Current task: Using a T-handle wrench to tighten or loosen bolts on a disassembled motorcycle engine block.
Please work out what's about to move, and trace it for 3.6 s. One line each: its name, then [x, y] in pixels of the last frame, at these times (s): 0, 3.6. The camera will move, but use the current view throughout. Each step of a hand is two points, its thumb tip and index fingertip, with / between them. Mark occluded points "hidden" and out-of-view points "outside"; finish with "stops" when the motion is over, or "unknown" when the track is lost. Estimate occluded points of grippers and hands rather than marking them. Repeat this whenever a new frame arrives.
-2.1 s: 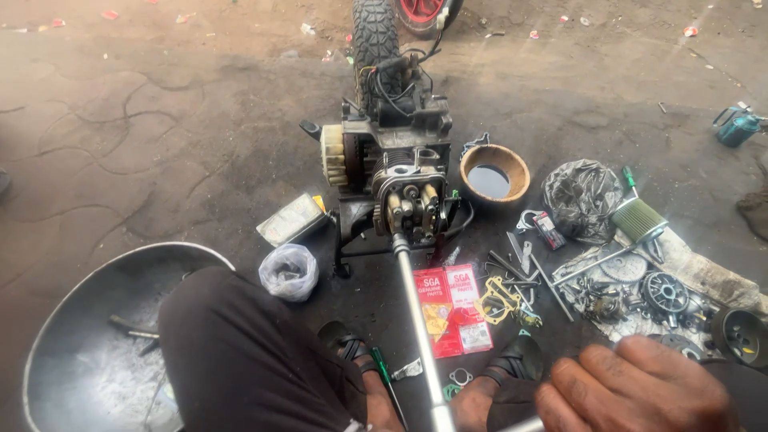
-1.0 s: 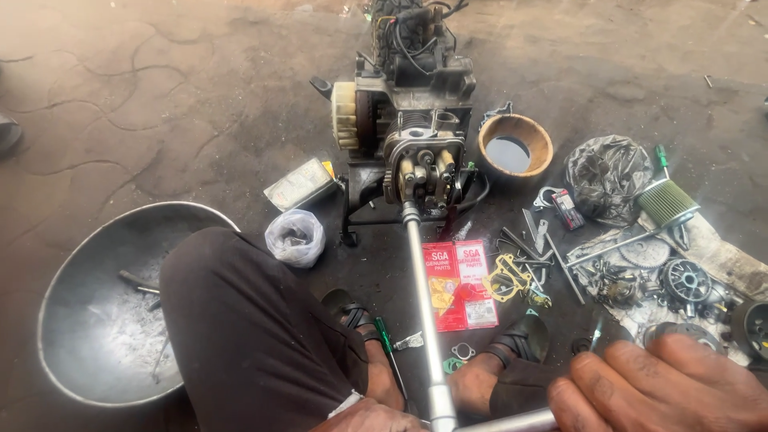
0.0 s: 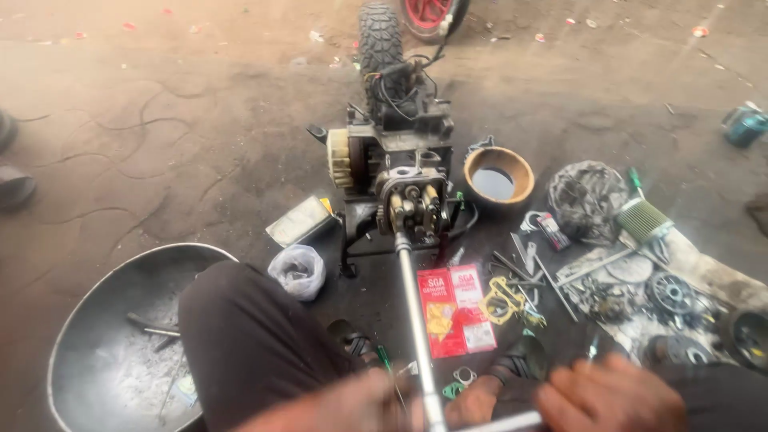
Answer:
silver T-handle socket wrench: [421, 346] [460, 319]
left hand: [404, 398]/[410, 402] [480, 377]/[488, 366]
right hand: [554, 416]/[553, 397] [613, 406]/[611, 397]

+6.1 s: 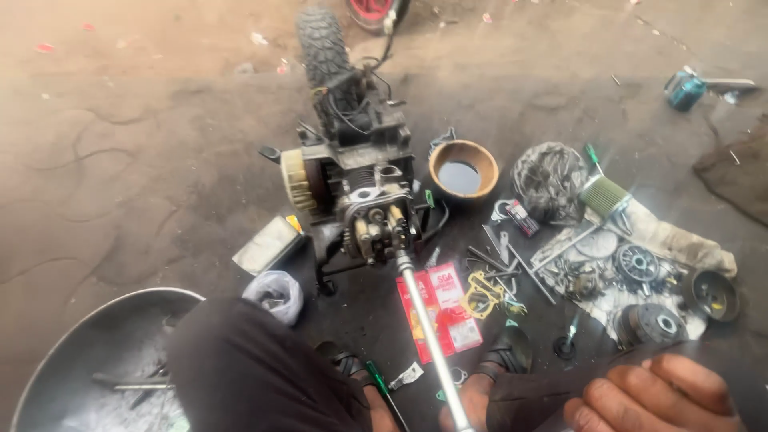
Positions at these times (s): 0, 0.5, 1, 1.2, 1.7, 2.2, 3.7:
silver T-handle socket wrench: [434, 350] [446, 350] [460, 332] [422, 317] [401, 323] [401, 356] [427, 324]

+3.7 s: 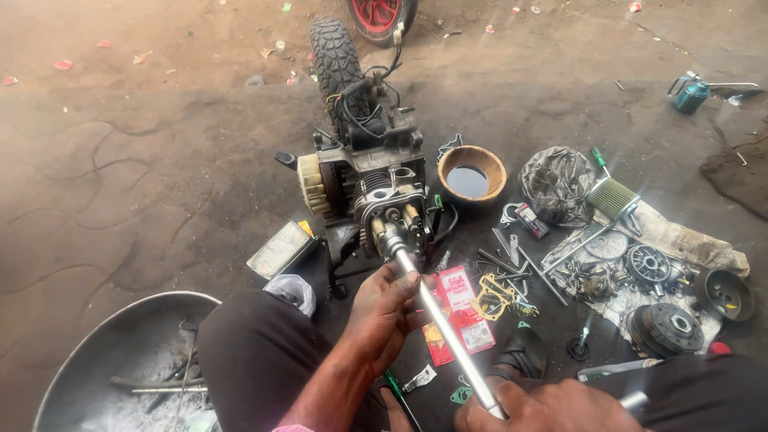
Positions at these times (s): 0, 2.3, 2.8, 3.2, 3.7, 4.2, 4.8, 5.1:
silver T-handle socket wrench: [448, 330] [426, 346] [427, 344] [431, 340] [475, 365] [470, 353] [469, 353] [460, 362]
right hand: outside/[476, 410] outside outside outside outside outside/[486, 415] outside outside

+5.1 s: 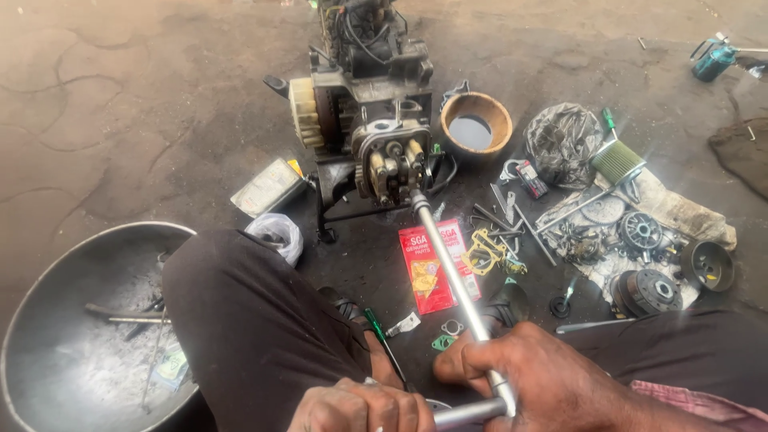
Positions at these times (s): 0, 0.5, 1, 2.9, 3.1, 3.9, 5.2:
silver T-handle socket wrench: [464, 300] [468, 300] [466, 291] [475, 272] [477, 265] [447, 294] [428, 272]
left hand: [332, 414]/outside [337, 385]/outside [377, 371]/[399, 402] unknown
right hand: [484, 423]/[440, 374] [478, 426]/[491, 390] [461, 417]/[488, 394] [504, 380]/[504, 362] [498, 382]/[501, 360] [456, 391]/[456, 368] [470, 368]/[459, 348]

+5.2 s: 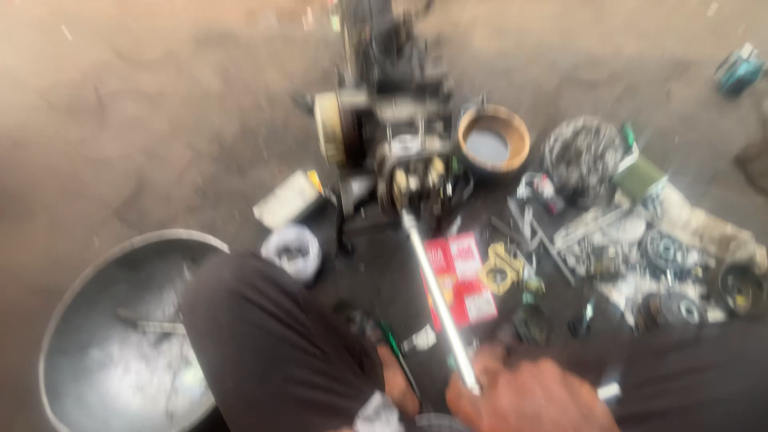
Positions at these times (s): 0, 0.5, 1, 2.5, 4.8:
silver T-handle socket wrench: [442, 307] [443, 326] [414, 357] [445, 333] [435, 314]
right hand: [486, 411]/[475, 388] [468, 392]/[465, 384] outside/[554, 431] [730, 391]/[663, 426] unknown

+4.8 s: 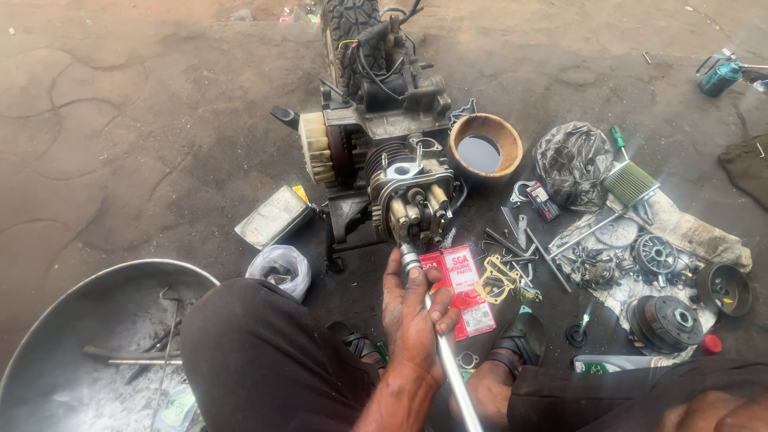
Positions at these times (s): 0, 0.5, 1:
silver T-handle socket wrench: [446, 353] [436, 360] [433, 380]
left hand: [416, 270]/[400, 250] [404, 271]/[405, 259] [404, 284]/[419, 268]

